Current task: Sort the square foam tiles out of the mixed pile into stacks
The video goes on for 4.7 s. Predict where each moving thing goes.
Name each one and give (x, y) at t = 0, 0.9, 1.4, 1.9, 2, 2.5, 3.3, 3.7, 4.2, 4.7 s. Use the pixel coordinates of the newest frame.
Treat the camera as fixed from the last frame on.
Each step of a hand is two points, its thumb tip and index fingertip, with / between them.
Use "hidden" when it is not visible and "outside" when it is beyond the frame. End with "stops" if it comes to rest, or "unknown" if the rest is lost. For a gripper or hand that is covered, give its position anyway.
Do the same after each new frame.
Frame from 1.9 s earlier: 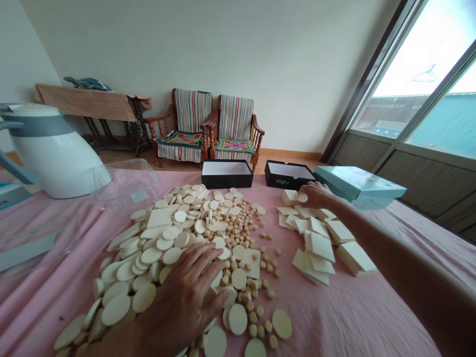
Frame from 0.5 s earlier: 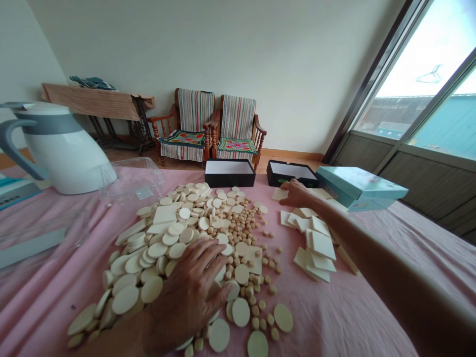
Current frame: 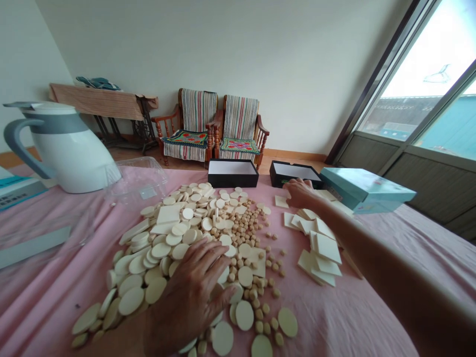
cream square foam tile: hidden (323, 226) (314, 207) (308, 209) (308, 209) hidden hidden hidden hidden hidden
cream square foam tile: hidden hidden hidden (307, 223) (307, 223) (315, 204) (311, 209) (313, 211) hidden hidden
right hand: (292, 202)/(286, 196) (334, 235)/(317, 220) (326, 217)/(306, 201) (301, 227)/(312, 223) (303, 228)/(313, 222) (319, 212)/(310, 199) (315, 217)/(304, 187) (320, 214)/(306, 196) (319, 220)/(307, 220) (301, 225)/(297, 216)

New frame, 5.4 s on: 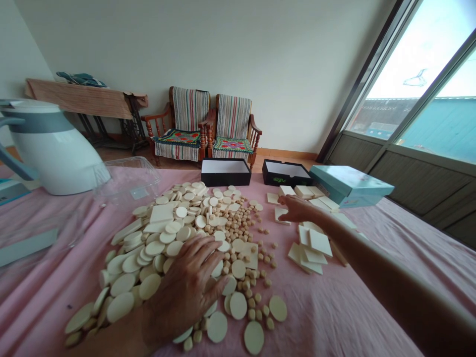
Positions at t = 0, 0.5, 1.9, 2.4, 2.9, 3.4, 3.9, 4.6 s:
cream square foam tile: (281, 213) (274, 191) (274, 196) stops
cream square foam tile: (249, 255) (249, 255) (249, 255) (249, 255) (249, 255) (249, 253) (253, 234) (294, 226)
left hand: (226, 274)/(228, 255) (228, 275)/(229, 257) (214, 269)/(217, 256) (210, 267)/(212, 256) (200, 258)/(204, 251) (179, 242)/(184, 237) (181, 242)/(185, 238) (178, 240)/(182, 234)
right hand: (282, 217)/(280, 206) (276, 202)/(273, 190) (318, 269)/(299, 228) (298, 267)/(288, 254) (281, 240)/(273, 230) (250, 265)/(254, 247) (254, 225)/(255, 230) (268, 239)/(267, 237)

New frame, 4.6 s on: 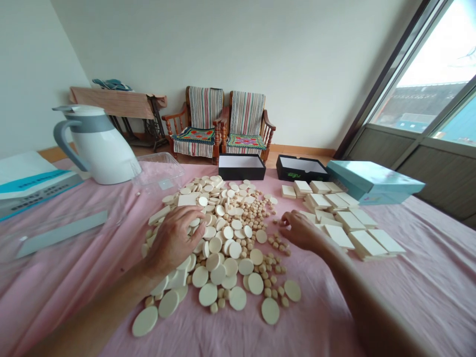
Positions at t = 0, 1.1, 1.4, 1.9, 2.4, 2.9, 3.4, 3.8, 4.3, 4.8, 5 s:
cream square foam tile: hidden hidden (247, 200) (259, 193) (301, 212) stops
left hand: (203, 223)/(205, 219) (202, 225)/(206, 223) (202, 224)/(206, 222) (203, 226)/(207, 223) (213, 223)/(217, 222) (238, 200)/(248, 201) (230, 195)/(238, 190) (227, 190)/(230, 188) (229, 183)/(230, 186) unknown
right hand: (282, 230)/(281, 228) (256, 200)/(253, 200) (248, 204)/(250, 198) (266, 192)/(263, 190) (283, 222)/(288, 233) (275, 233)/(282, 244) (276, 235)/(281, 244) stops

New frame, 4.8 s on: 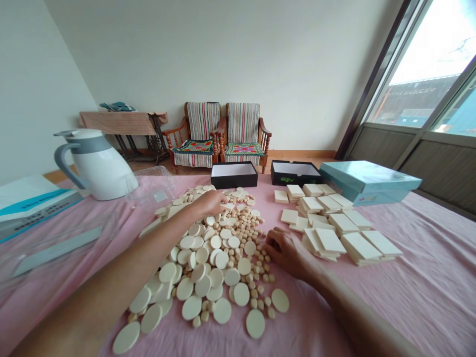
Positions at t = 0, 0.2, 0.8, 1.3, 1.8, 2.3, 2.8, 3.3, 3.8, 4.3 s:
cream square foam tile: (225, 206) (227, 205) (283, 216) stops
cream square foam tile: (177, 213) (177, 213) (177, 213) (177, 214) (177, 215) (200, 199) (274, 222) stops

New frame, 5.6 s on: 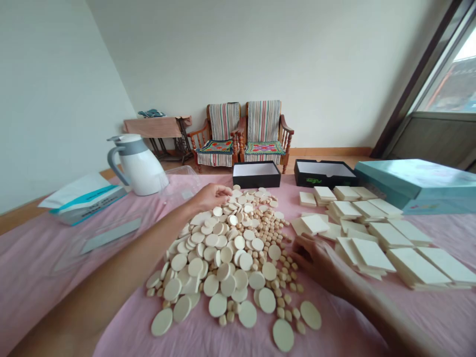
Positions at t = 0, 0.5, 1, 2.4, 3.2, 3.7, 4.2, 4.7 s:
cream square foam tile: hidden (201, 217) (236, 197) (301, 211) stops
cream square foam tile: hidden hidden hidden (237, 192) (290, 212) stops
left hand: (231, 201)/(233, 198) (199, 226)/(211, 214) (230, 197)/(233, 197) (238, 188)/(234, 185) (270, 200)/(271, 199) (197, 246)/(202, 240) (226, 256)/(235, 226) (220, 213)/(227, 204)

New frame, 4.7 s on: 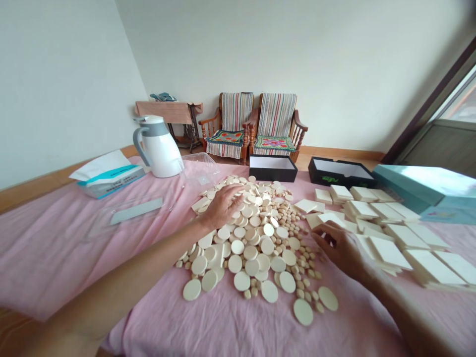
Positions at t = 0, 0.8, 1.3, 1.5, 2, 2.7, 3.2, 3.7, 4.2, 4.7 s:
cream square foam tile: hidden (205, 247) (216, 237) (252, 216) (321, 197) (306, 208) stops
cream square foam tile: hidden (206, 227) (206, 227) (206, 227) (206, 227) (200, 229) (202, 225) (323, 213) (321, 219) (321, 219)
left hand: (244, 199)/(249, 191) (208, 198)/(213, 202) (214, 201)/(215, 205) (213, 201)/(214, 205) (205, 193)/(208, 200) (200, 191)/(203, 199) (205, 195)/(208, 200) (204, 194)/(207, 200) (200, 193)/(206, 197) (200, 191)/(207, 197)
right hand: (312, 235)/(313, 240) (215, 263)/(211, 254) (230, 239)/(235, 224) (249, 218)/(254, 214) (318, 196)/(323, 196) (204, 235)/(200, 228) (213, 220)/(213, 218) (327, 205)/(328, 204) (219, 221)/(216, 219) (224, 207)/(221, 208)

